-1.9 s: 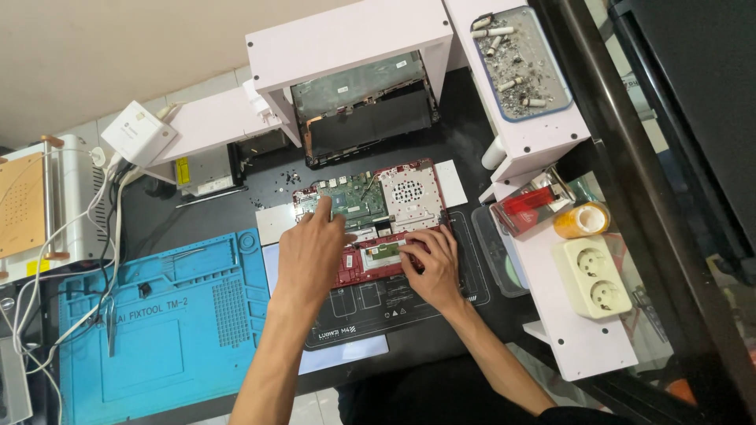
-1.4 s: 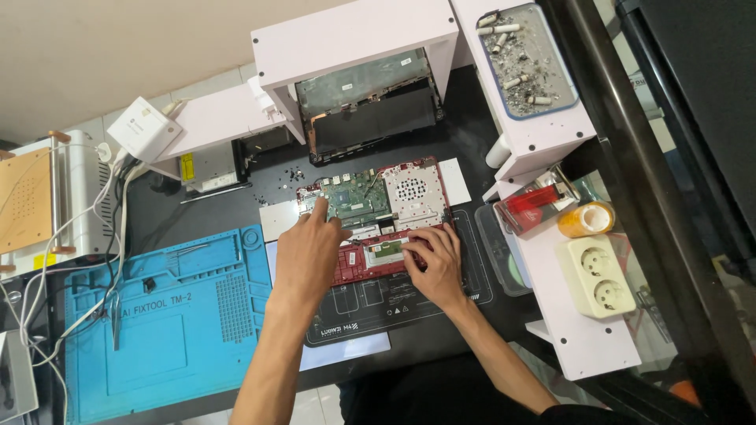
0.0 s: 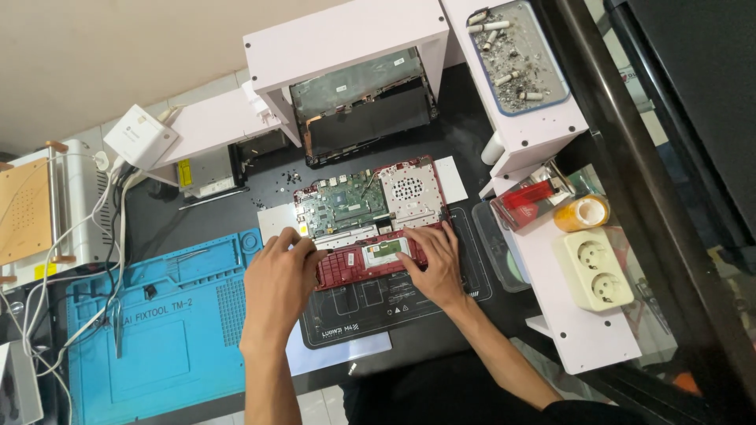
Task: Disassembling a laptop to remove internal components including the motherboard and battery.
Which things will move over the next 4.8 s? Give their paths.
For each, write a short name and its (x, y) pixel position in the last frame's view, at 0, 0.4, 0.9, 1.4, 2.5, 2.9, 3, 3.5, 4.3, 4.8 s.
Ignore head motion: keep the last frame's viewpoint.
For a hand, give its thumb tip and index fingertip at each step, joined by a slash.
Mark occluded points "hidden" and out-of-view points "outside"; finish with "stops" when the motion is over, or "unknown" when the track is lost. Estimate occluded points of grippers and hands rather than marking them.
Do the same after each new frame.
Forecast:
black-handled screwdriver: (324, 251) (340, 269) (337, 280) (306, 286) (279, 280) (291, 276) stops
black laptop speaker with wire: (449, 224) (449, 224) (449, 224) (449, 224) (441, 241) (447, 241) (448, 237) (452, 233) (447, 234) (453, 237)
black laptop speaker with wire: hidden (306, 257) (306, 257) (306, 257) (306, 257) (309, 265) (312, 266) (314, 270) (310, 273) (314, 267)
left hand: (322, 253)/(310, 254) (338, 272)/(334, 268) (344, 281)/(341, 280) (321, 287)/(319, 286) (300, 285)/(288, 282) (332, 264)/(309, 250) (333, 265)/(312, 252) (322, 269)/(305, 259) (315, 270)/(298, 265) (322, 267)/(305, 259)
right hand: (400, 255)/(405, 233) (406, 257)/(403, 251) (404, 259)/(401, 254) (395, 276)/(395, 246) (432, 242)/(438, 227) (438, 240)/(457, 212) (439, 240)/(457, 212) (446, 239)/(458, 218) stops

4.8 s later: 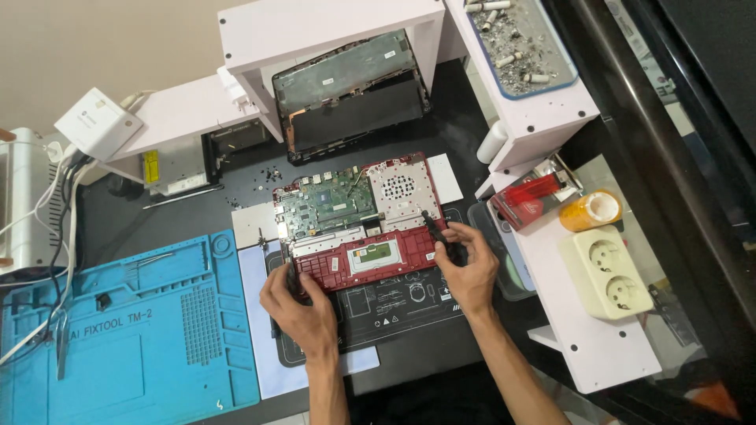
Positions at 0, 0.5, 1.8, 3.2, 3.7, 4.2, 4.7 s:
black laptop speaker with wire: (446, 242) (420, 208) (372, 217) (320, 202) (293, 207) (264, 210) (254, 219)
left hand: (302, 275)/(282, 266) (401, 227)/(391, 204) (385, 215)/(381, 206) (333, 203)/(340, 194) (317, 206)/(312, 201) (274, 197)/(284, 194) (265, 211)/(280, 196)
right hand: (439, 243)/(452, 223) (404, 211)/(411, 195) (406, 200)/(399, 203) (366, 229)/(366, 221) (356, 217)/(356, 212) (339, 220)/(338, 218) (333, 233)/(332, 229)

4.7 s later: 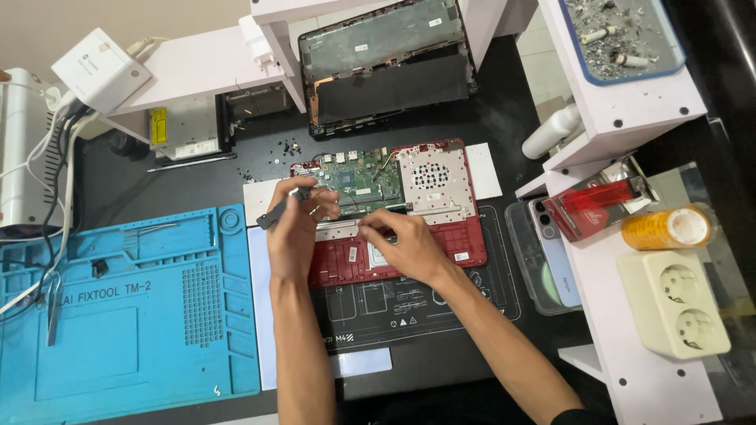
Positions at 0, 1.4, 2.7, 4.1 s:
black laptop speaker with wire: (281, 209) (320, 222) (235, 228) (336, 206)
black laptop speaker with wire: hidden hidden (304, 259) (351, 219)
left hand: (292, 200)/(310, 185) (354, 245)/(348, 218) (251, 232)/(274, 234) (348, 199)/(360, 180)
right hand: (362, 231)/(362, 225) (365, 236)/(361, 227) (333, 296)/(311, 272) (357, 255)/(354, 245)

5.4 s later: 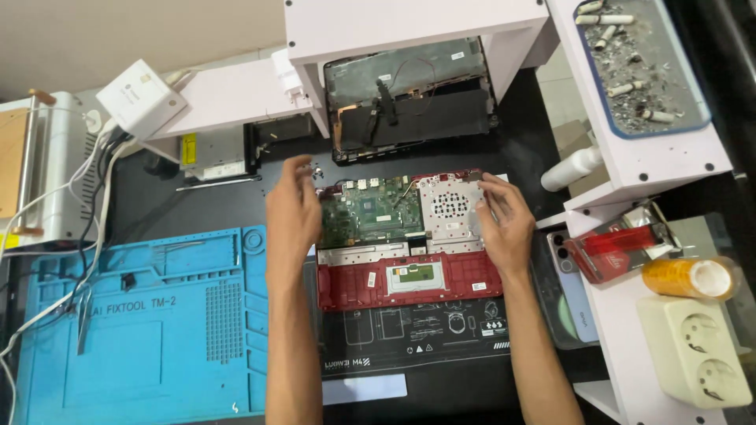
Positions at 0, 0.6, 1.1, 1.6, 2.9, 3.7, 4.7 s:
red laptop chassis with green motherboard: (409, 240) (414, 234) (414, 217) (413, 213) (416, 219) stops
left hand: (309, 179)/(311, 161) (325, 221)/(319, 205) (326, 194)/(321, 189) (330, 193)/(322, 184) (403, 237)/(410, 232) (415, 255)/(425, 244) (417, 259)/(425, 248)
right hand: (479, 205)/(481, 187) (483, 199)/(484, 175) (482, 181)/(482, 161) (477, 183)/(477, 162) (457, 315)/(442, 281) (494, 311)/(448, 280) (516, 310)/(515, 270)

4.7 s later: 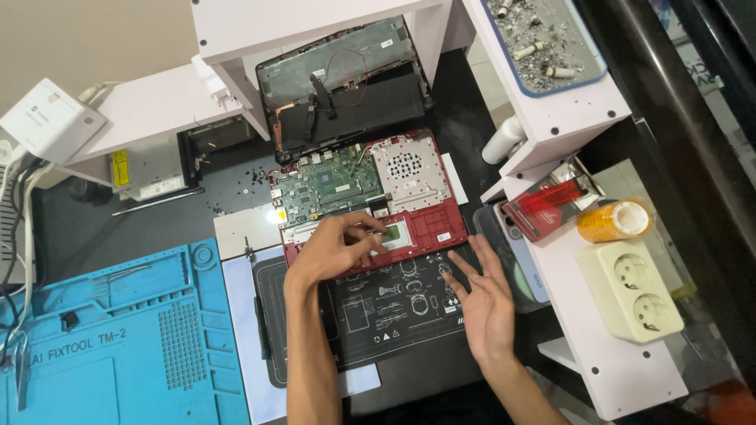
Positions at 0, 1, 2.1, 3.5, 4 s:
silver touchpad module with green board: (387, 236) (387, 236) (387, 236) (428, 279) (412, 255)
left hand: (375, 240)/(383, 228) (306, 268)/(285, 252) (370, 263)/(363, 248) (374, 264)/(365, 250) (372, 272)/(365, 255)
right hand: (476, 274)/(472, 236) (475, 261)/(481, 227) (434, 273)/(419, 235) (456, 303)/(456, 290) (447, 258)/(450, 247)

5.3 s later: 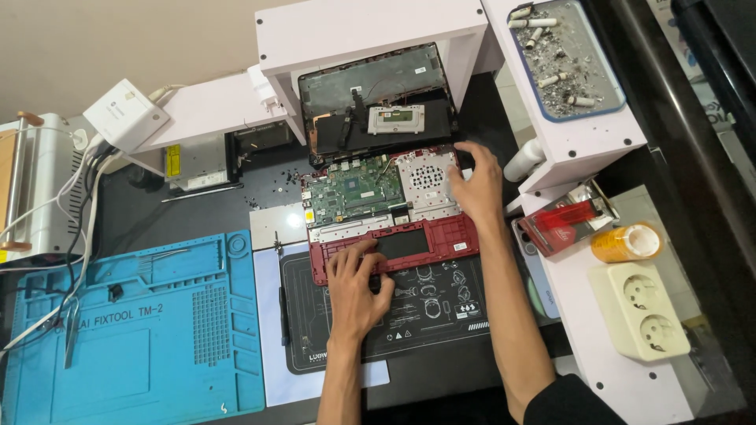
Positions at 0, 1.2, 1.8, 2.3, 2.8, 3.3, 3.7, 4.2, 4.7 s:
left hand: (383, 277)/(380, 263) (286, 213)/(292, 192) (286, 213)/(293, 193) (284, 216)/(290, 195) (287, 212)/(291, 195) (291, 209)/(295, 192) (293, 209)/(296, 193) (282, 229)/(273, 229) (275, 291)/(265, 296)
right hand: (451, 166)/(458, 148) (452, 172)/(458, 149) (411, 194)/(402, 171) (420, 199)/(405, 169) (417, 196)/(405, 169) (414, 196)/(404, 170) (407, 199)/(400, 176) stops

